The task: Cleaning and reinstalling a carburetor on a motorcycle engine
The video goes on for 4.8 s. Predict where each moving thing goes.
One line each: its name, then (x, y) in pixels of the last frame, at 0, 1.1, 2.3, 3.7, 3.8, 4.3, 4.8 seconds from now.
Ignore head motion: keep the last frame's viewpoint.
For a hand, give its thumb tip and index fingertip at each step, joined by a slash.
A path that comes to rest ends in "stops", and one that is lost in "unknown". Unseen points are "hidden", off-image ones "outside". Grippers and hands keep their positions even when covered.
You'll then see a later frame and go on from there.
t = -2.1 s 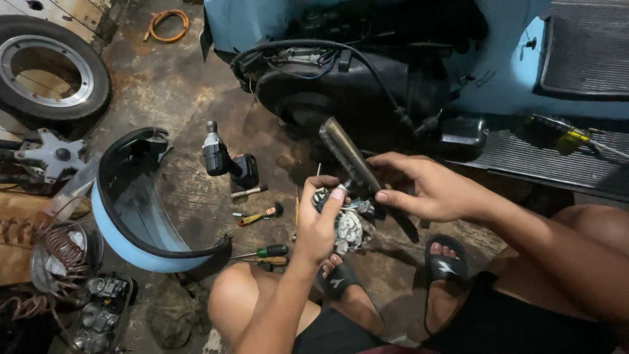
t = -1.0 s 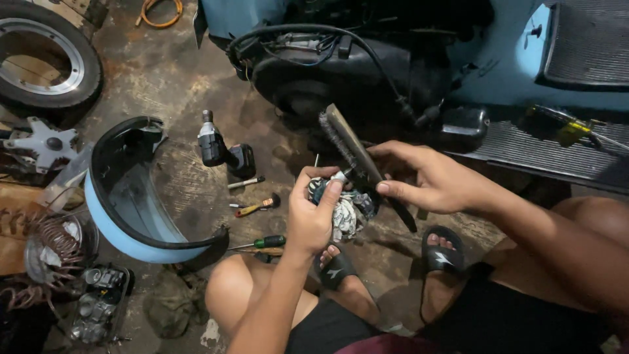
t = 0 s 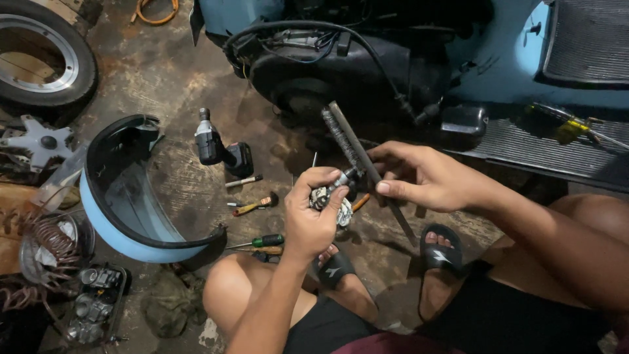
stained blue and white rag: (339, 205) (319, 189) (338, 204) (342, 210) (344, 211) stops

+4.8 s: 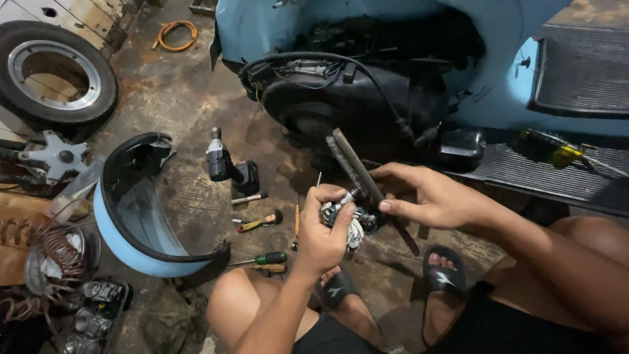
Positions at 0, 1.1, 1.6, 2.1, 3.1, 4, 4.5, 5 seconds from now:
wooden-handled wire brush: (371, 187) (371, 188) (367, 185) (363, 173) (366, 168) (369, 167) (365, 169) (368, 163)
spark plug: (347, 198) (347, 196) (346, 196) (346, 191) (344, 186) (337, 183) (334, 184) (342, 188)
left hand: (351, 205)/(342, 197) (341, 201)/(334, 188) (338, 197)/(335, 192) (344, 195)/(345, 189) (345, 195)/(341, 180) (330, 187)/(342, 176) (330, 187)/(338, 179) (336, 191)/(344, 183)
right hand: (384, 210)/(367, 185) (383, 211)/(367, 181) (385, 209)/(368, 179) (380, 201)/(368, 164) (387, 187)/(378, 152) (384, 196)/(375, 159) (381, 197)/(369, 161) (382, 190)/(369, 162)

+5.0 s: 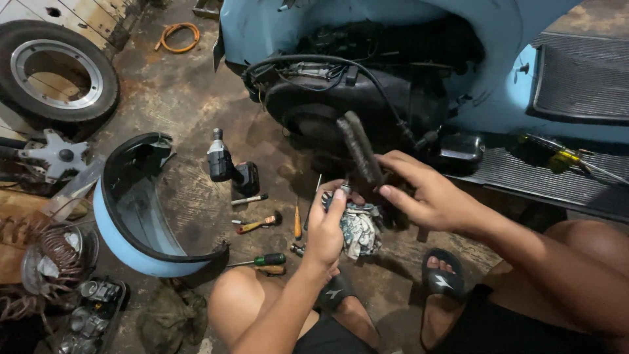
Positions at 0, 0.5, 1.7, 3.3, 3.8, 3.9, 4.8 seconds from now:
wooden-handled wire brush: (371, 165) (375, 165) (496, 122) hidden (589, 179) stops
spark plug: (344, 190) (345, 191) (339, 195) (365, 196) (340, 187) (338, 185) hidden
stained blue and white rag: (359, 227) (357, 227) (353, 230) (372, 233) (361, 224) (359, 223) (366, 218)
left hand: (338, 192)/(346, 184) (344, 195)/(347, 186) (334, 204)/(338, 188) (359, 204)/(365, 190) (334, 195)/(344, 182) (331, 195)/(341, 181) (356, 210)/(357, 204)
right hand: (384, 191)/(372, 164) (388, 185)/(371, 167) (522, 134)/(503, 116) (572, 150)/(575, 153) (405, 241)/(394, 214) (392, 236)/(387, 219) (376, 198)/(364, 192)

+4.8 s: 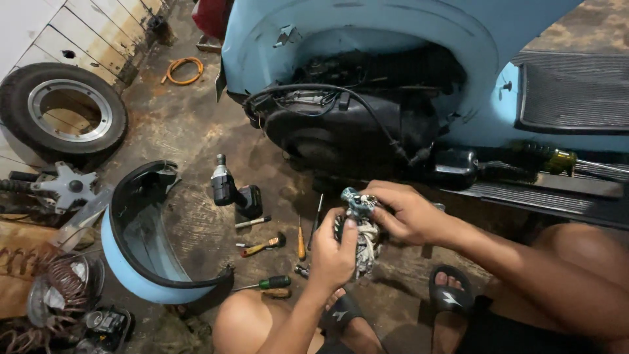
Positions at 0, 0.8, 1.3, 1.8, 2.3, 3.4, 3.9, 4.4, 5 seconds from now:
stained blue and white rag: (363, 230) (368, 241) (369, 236) (370, 237) (370, 229) (369, 243) (367, 237) stops
left hand: (352, 223)/(354, 217) (361, 226)/(365, 231) (367, 231)/(365, 226) (366, 230)/(368, 226) (371, 229)/(367, 226) (363, 228)/(372, 231) (353, 219)/(365, 217) (341, 213)/(356, 209) (362, 222)/(364, 215)
right hand: (371, 211)/(360, 205) (375, 210)/(385, 219) (375, 207)/(385, 220) (376, 208)/(386, 219) (379, 201)/(391, 216) (375, 221)/(372, 217) (380, 210)/(384, 209) (380, 199)/(382, 203) (377, 206)/(367, 203)

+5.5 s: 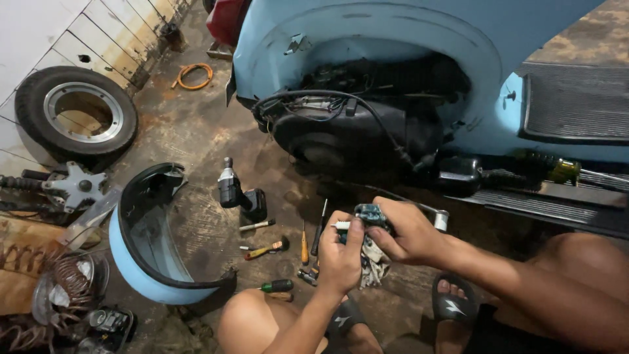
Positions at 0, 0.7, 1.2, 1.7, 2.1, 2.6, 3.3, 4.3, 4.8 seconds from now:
spark plug: (346, 225) (350, 230) (350, 227) (351, 222) (343, 213) (346, 215) (347, 214) (340, 211) (344, 214)
stained blue and white rag: (371, 246) (372, 243) (373, 242) (374, 231) (376, 224) (374, 224) (366, 234) (364, 232) (367, 240)
left hand: (358, 224)/(362, 226) (365, 229)/(364, 224) (364, 228)/(362, 223) (367, 223)/(361, 212) (349, 218)/(344, 203) (358, 221)/(348, 206) (366, 221)/(358, 208) (351, 210)/(349, 210) (359, 213)/(358, 211)
right hand: (369, 231)/(367, 223) (373, 221)/(377, 233) (372, 220)/(372, 226) (378, 194)/(382, 214) (392, 186)/(384, 191) (387, 190)/(391, 162) (369, 219)/(367, 206) (372, 213)/(368, 199) (368, 223)/(380, 212)

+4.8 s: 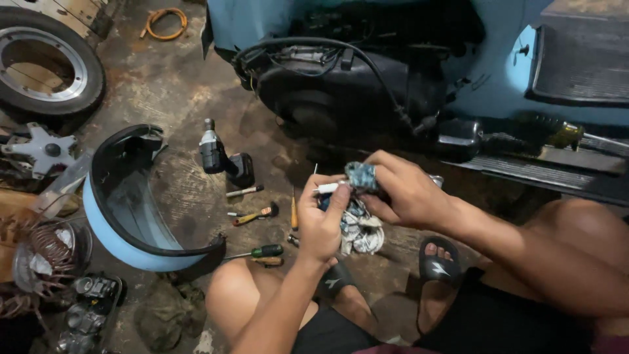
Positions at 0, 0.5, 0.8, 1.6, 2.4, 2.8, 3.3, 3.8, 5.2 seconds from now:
spark plug: (335, 187) (345, 189) (347, 192) (345, 199) (343, 202) (341, 203) (368, 169) (374, 156) hidden
stained blue and white rag: (361, 214) (365, 216) (356, 220) (364, 223) (365, 226) (366, 227) (386, 208) (375, 185) (341, 230)
left hand: (351, 186)/(351, 183) (363, 195)/(358, 182) (331, 179)/(347, 190) (353, 195)/(359, 206) (354, 192)/(364, 217) (356, 190)/(373, 203) (400, 236)/(379, 200) (351, 187)/(361, 195) (330, 216)/(338, 229)
right hand: (362, 196)/(375, 184) (364, 196)/(365, 171) (367, 203)/(378, 192) (368, 199)/(381, 199) (368, 204)/(383, 201) (373, 207)/(386, 198) (390, 164)/(389, 168) (401, 151)/(387, 164) (348, 213)/(347, 208)

